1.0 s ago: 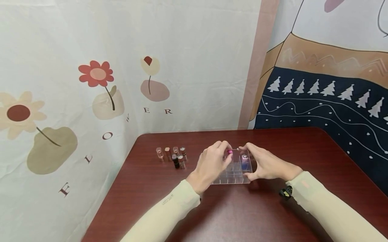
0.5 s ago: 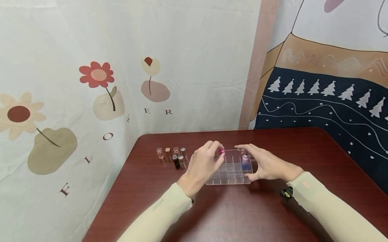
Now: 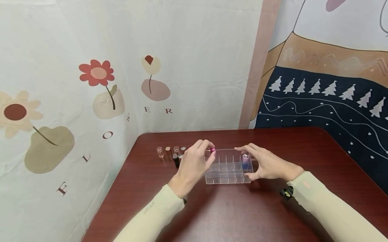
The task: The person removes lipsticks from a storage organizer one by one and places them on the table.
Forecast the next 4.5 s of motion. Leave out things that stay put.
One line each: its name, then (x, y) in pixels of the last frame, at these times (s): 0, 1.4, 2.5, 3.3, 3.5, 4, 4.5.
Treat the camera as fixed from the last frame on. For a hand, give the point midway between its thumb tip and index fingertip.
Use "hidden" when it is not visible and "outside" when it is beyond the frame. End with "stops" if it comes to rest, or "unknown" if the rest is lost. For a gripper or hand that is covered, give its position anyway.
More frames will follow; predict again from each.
bright pink lipstick: (213, 152) (186, 153) (171, 151) (167, 153) (167, 153) (167, 156) (168, 158)
left hand: (208, 151) (178, 150) (162, 148) (159, 150) (159, 151) (159, 154) (160, 155)

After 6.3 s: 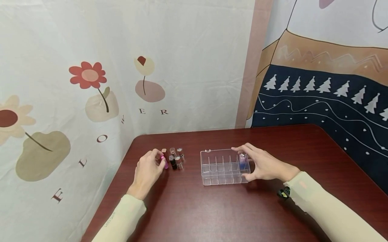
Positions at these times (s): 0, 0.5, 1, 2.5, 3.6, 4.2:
left hand: (157, 159) (157, 158) (156, 155) (185, 151) (206, 152) (215, 153)

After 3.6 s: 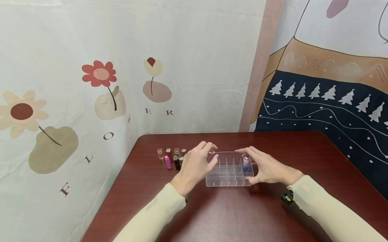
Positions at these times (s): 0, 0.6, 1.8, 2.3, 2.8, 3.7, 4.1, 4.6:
left hand: (211, 153) (220, 154) (236, 159) (239, 160) stops

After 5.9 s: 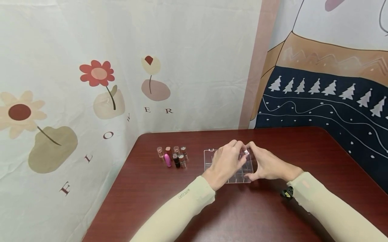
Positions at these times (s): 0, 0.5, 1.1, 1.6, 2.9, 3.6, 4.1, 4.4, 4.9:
blue and lilac lipstick with silver top: (246, 155) (246, 155) (243, 156) (233, 154) (209, 153) (197, 152) (187, 153) (183, 153) (177, 154)
left hand: (240, 153) (239, 154) (237, 155) (228, 153) (203, 150) (190, 149) (180, 149) (176, 149) (170, 149)

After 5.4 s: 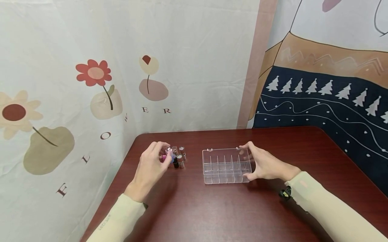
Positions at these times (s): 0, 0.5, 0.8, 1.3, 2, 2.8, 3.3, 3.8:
blue and lilac lipstick with silver top: (172, 155) (166, 157) (163, 158) (161, 158) (158, 159) stops
left hand: (163, 151) (159, 152) (155, 152) (152, 152) (150, 154) stops

